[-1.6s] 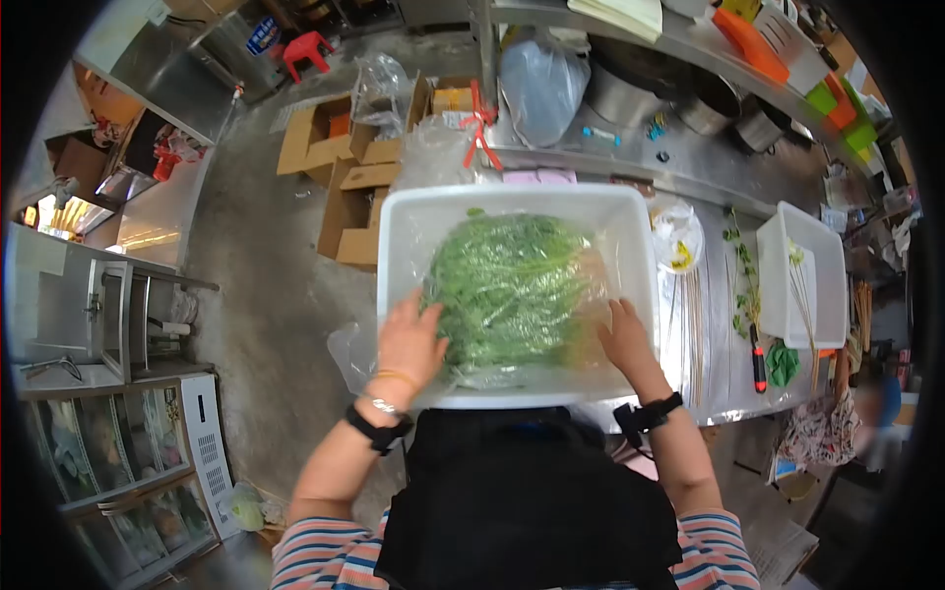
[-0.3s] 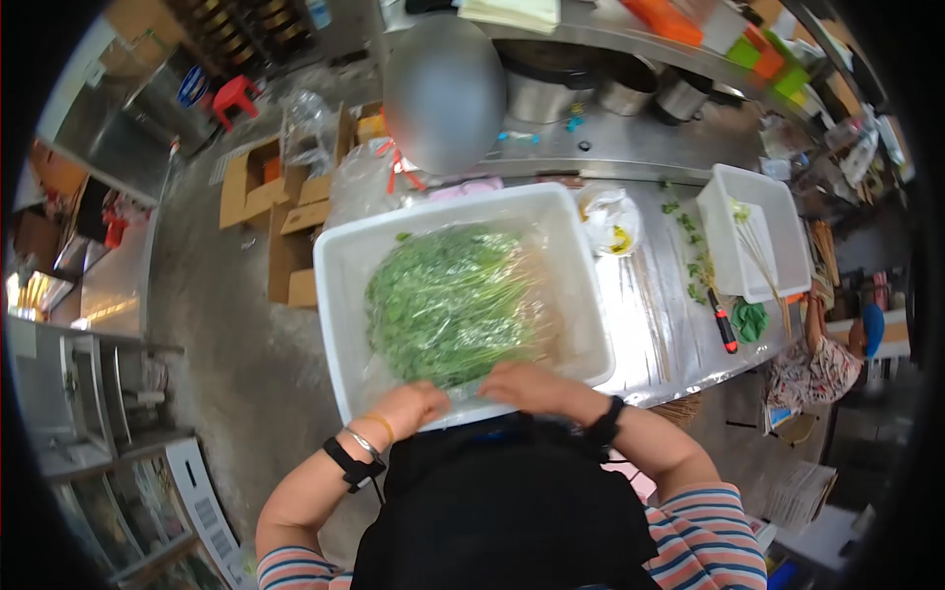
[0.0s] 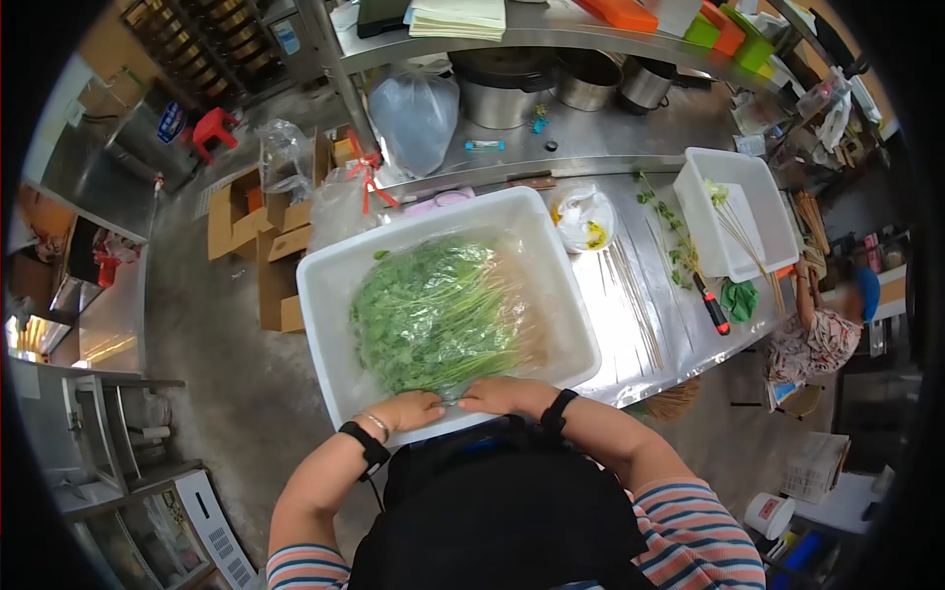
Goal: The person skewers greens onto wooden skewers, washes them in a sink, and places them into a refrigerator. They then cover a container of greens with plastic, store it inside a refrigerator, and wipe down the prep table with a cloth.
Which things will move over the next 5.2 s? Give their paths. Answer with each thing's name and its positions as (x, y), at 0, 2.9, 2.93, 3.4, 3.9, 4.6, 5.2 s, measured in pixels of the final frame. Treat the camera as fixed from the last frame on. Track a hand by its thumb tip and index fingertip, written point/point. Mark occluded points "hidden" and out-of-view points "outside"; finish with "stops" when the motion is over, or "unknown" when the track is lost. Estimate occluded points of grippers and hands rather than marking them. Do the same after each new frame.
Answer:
white plastic tub of leafy greens: (447, 313) hidden hidden hidden outside hidden hidden
clear plastic sheet: (447, 319) outside outside outside outside hidden hidden

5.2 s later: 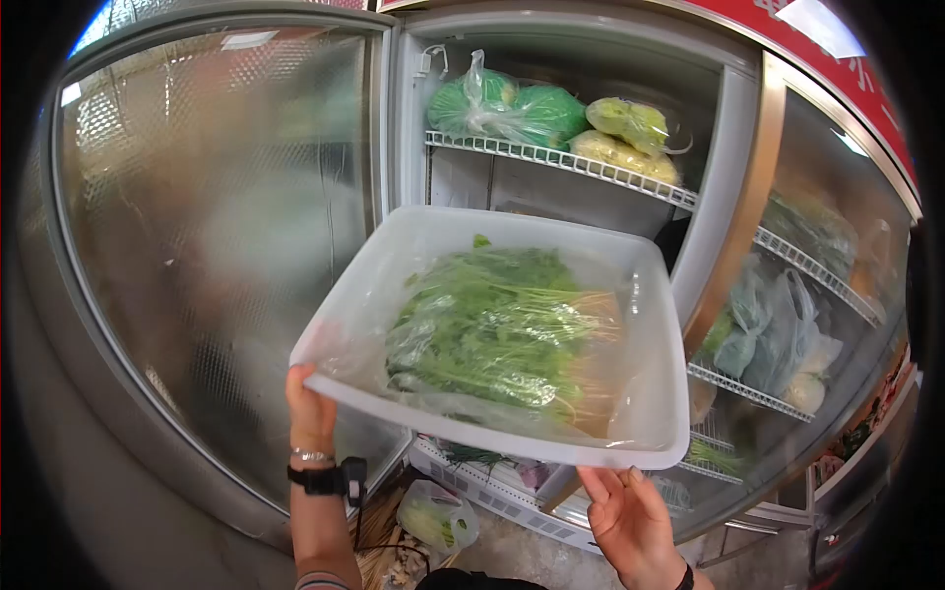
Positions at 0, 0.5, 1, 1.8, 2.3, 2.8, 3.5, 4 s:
white plastic tub of leafy greens: (499, 336) (505, 274) (545, 244) (537, 241) (541, 241) (542, 263) stops
clear plastic sheet: (499, 342) (514, 264) (555, 229) (546, 227) (552, 228) (557, 234) hidden hidden
gold-framed glass refrigerator door: (222, 251) (222, 251) (222, 251) (222, 251) (222, 251) (241, 284) (485, 278) (507, 240)
left hand: (308, 359)/(326, 323) (357, 225)/(375, 224) (484, 234)/(456, 200) (301, 350)/(263, 320) (197, 392)/(160, 387) (164, 426)/(144, 419) (605, 479)/(584, 440) (649, 413)/(622, 374)
right hand: (637, 463)/(608, 449) (596, 327)/(574, 322) (616, 254)/(597, 262) (622, 268)/(612, 277) (622, 274)/(611, 276) (613, 503)/(607, 511) outside outside

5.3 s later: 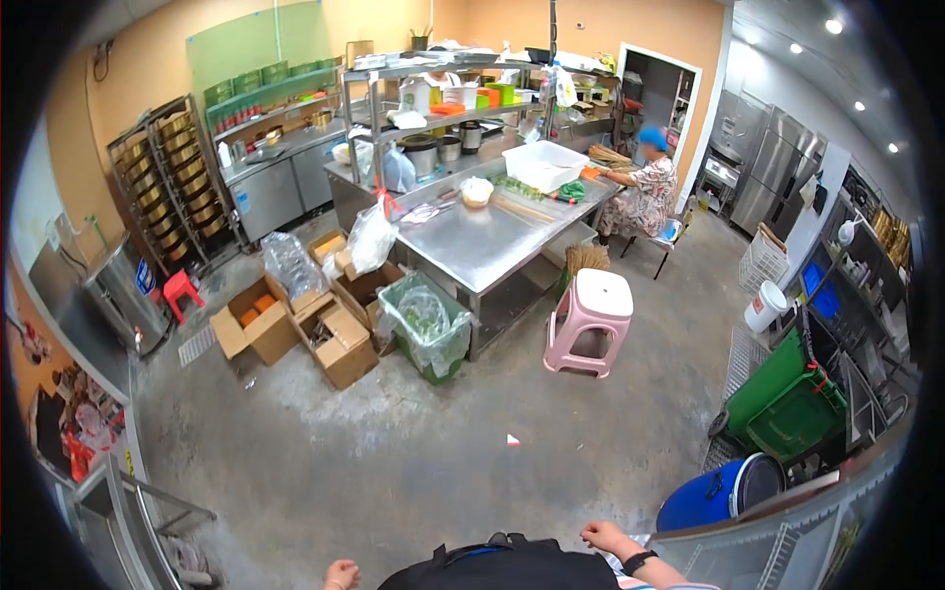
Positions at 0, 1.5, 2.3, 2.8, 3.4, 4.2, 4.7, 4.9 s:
bunch of bare wooden skewers: (520, 208) (520, 208) (520, 208) (514, 205) (514, 210) (490, 221) stops
left hand: (357, 565)/(354, 561) (480, 263)/(468, 256) (470, 202)/(465, 211) (462, 204)/(459, 208) (508, 211)/(506, 215) (497, 210)/(497, 216) stops
right hand: (580, 532)/(583, 534) (617, 307)/(618, 310) (556, 204)/(555, 204) (532, 206)/(533, 199) (537, 210)/(535, 208) (518, 189)/(520, 178) (514, 169)/(514, 171) (521, 162)/(515, 163)

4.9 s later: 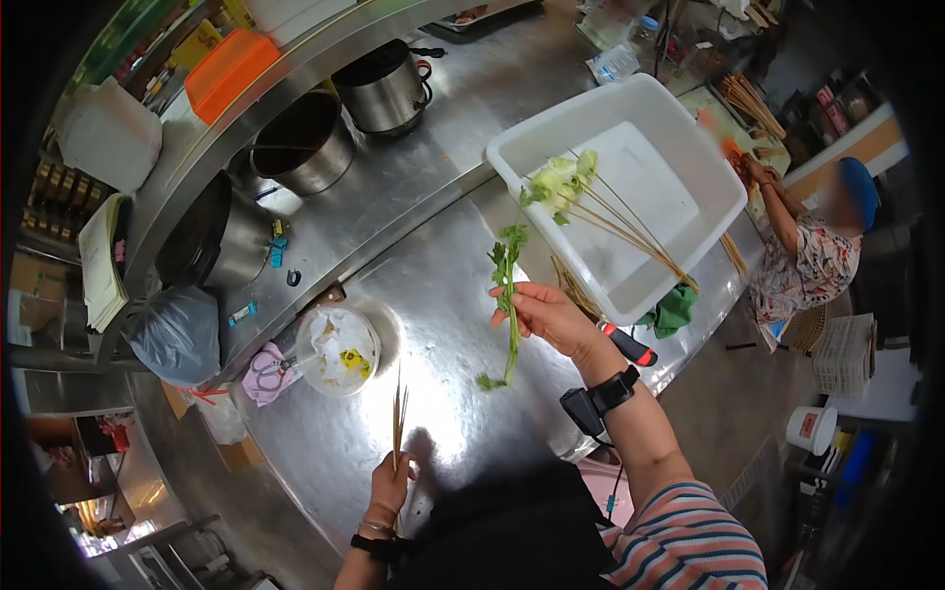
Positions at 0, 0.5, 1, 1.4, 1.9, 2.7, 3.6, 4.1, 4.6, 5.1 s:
bunch of bare wooden skewers: (399, 428) (389, 428) (462, 404) (408, 423) (420, 433) (423, 438) (404, 458) (373, 479) (327, 534) (308, 581)
long leafy cilantro sprig: (509, 295) (502, 377) (439, 421) (381, 440) (395, 444) (398, 441) (377, 463) (346, 492) (299, 547) outside
red and black knife: (628, 344) (628, 344) (628, 344) (613, 335) (590, 396) (655, 341) stops
pile of root and leaf scraps: (576, 292) (576, 292) (576, 292) (576, 292) (576, 292) (541, 330) (488, 412) (488, 412) (416, 424) (266, 503)
left hand: (405, 453)/(411, 457) (410, 455)/(417, 458) (469, 438)/(468, 435) (400, 458)/(393, 465) (417, 460)/(406, 472) (430, 464)/(422, 471) (407, 480)/(395, 489) (374, 507)/(370, 513) (321, 556)/(322, 561) outside
right hand: (514, 292)/(493, 290) (523, 420)/(518, 419) (471, 470)/(470, 457) (638, 348)/(644, 328) (616, 400)/(613, 380) (591, 341)/(599, 316) (512, 297)/(520, 266) (511, 431)/(521, 394) (403, 448)/(392, 434) (277, 511)/(270, 505)

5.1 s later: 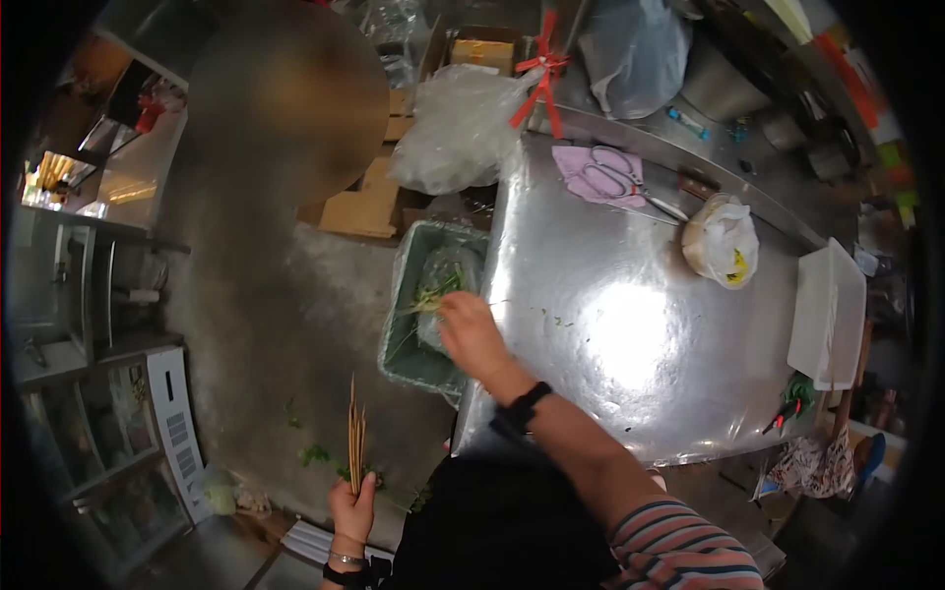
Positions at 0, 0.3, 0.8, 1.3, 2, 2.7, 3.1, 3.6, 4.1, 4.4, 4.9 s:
bunch of bare wooden skewers: (356, 442) (364, 420) (578, 393) (673, 390) (662, 373) (680, 380) (670, 389) (615, 411) (555, 423) (433, 446) (335, 446)
long leafy cilantro sprig: (328, 460) (340, 436) (572, 371) (671, 374) (663, 356) (679, 370) (666, 378) (601, 411) (535, 415) (408, 451) (314, 450)
red and black knife: (783, 416) (783, 416) (783, 416) (779, 413) (781, 272) stops
green cleaning cloth: (797, 395) (797, 395) (797, 395) (797, 395) (799, 394) (791, 344) (716, 352) (685, 321) (750, 414) (590, 338) (607, 338)
left hand: (374, 475)/(373, 484) (381, 455)/(378, 467) (558, 426)/(548, 421) (668, 419)/(653, 412) (661, 402)/(648, 389) (679, 412)/(667, 416) (669, 420)/(655, 425) (615, 455)/(603, 461) (546, 460)/(533, 466) (436, 486)/(427, 493) (349, 481)/(351, 492)
right hand: (443, 323)/(441, 307) (432, 348)/(433, 339) (753, 417)/(761, 411) (780, 414)/(790, 414) (797, 390)/(810, 384) (792, 361)/(802, 345) (730, 356)/(732, 344) (693, 340)/(691, 326) (738, 424)/(759, 407) (575, 375)/(596, 340) (628, 364)/(640, 338)

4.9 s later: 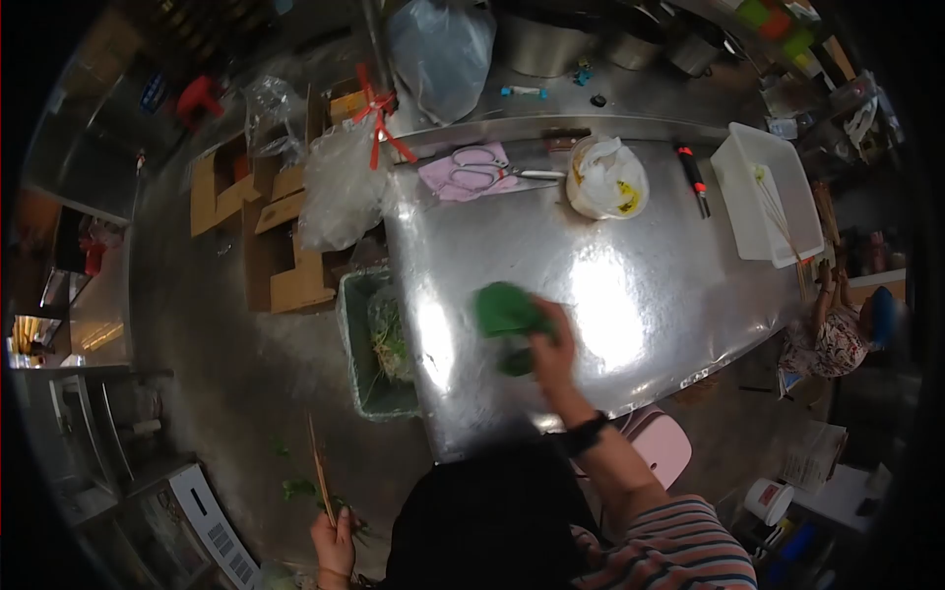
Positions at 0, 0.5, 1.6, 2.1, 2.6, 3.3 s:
bunch of bare wooden skewers: (322, 479) (372, 462) (334, 472) (338, 456) (324, 452) (335, 509)
long leafy cilantro sprig: (306, 487) (352, 470) (308, 474) (313, 462) (302, 456) (321, 524)
green cleaning cloth: (508, 311) (480, 251) (382, 404) (552, 370) (526, 319) (396, 307)
left hand: (342, 505)/(349, 515) (387, 490)/(391, 502) (350, 499)/(354, 508) (347, 490)/(347, 497) (325, 489)/(326, 493) (352, 539)/(356, 545)
right hand: (532, 326)/(532, 298) (482, 273)/(468, 247) (391, 406)/(374, 391) (551, 405)/(548, 390) (548, 352)/(554, 320) (413, 339)/(396, 326)

